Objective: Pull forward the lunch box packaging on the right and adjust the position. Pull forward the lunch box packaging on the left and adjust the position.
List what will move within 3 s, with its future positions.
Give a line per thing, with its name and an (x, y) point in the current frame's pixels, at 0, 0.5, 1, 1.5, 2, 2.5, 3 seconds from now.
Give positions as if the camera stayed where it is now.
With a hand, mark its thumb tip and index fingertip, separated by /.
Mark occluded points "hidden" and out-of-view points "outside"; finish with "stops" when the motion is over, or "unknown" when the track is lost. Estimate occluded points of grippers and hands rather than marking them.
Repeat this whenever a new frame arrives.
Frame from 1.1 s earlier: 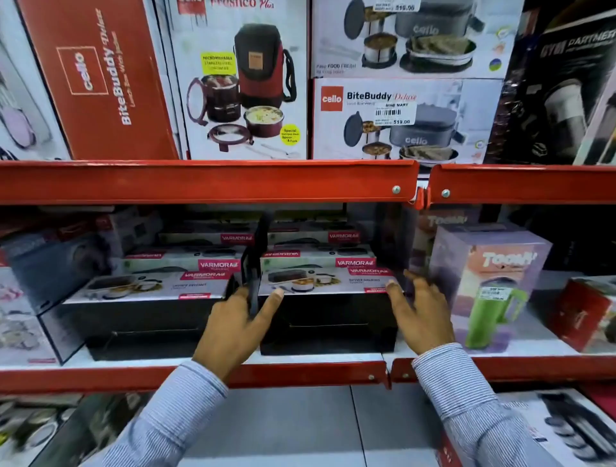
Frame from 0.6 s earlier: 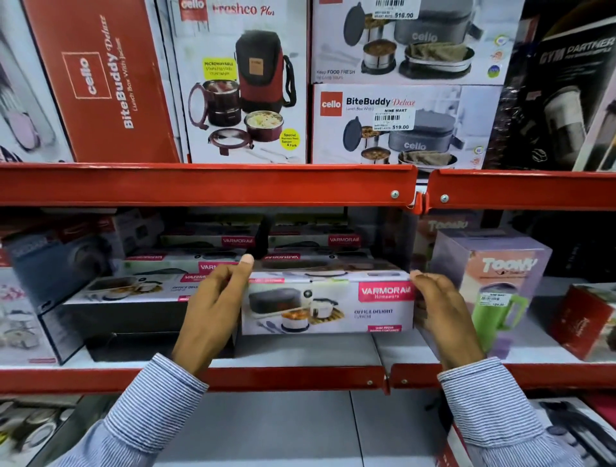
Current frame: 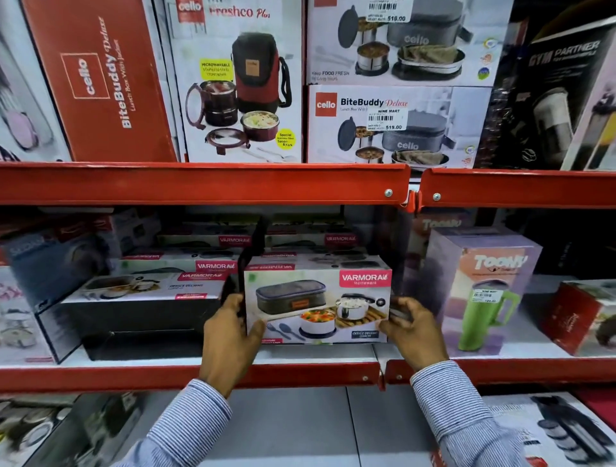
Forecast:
Varmora lunch box carton: (318, 300) (318, 317) (322, 320) (313, 320) stops
Varmora lunch box carton: (146, 316) (146, 316) (146, 316) (146, 316) (146, 316) (140, 316) (133, 307)
left hand: (264, 322)/(254, 299) (267, 337)/(254, 312) (266, 339)/(258, 317) (246, 353)/(226, 307) (104, 372)/(76, 329) (75, 311)/(76, 311) (42, 298)/(44, 321)
right hand: (378, 330)/(385, 306) (377, 345)/(381, 320) (381, 349)/(388, 324) (339, 329)/(368, 277) (196, 350)/(220, 299) (177, 298)/(213, 286) (196, 301)/(209, 313)

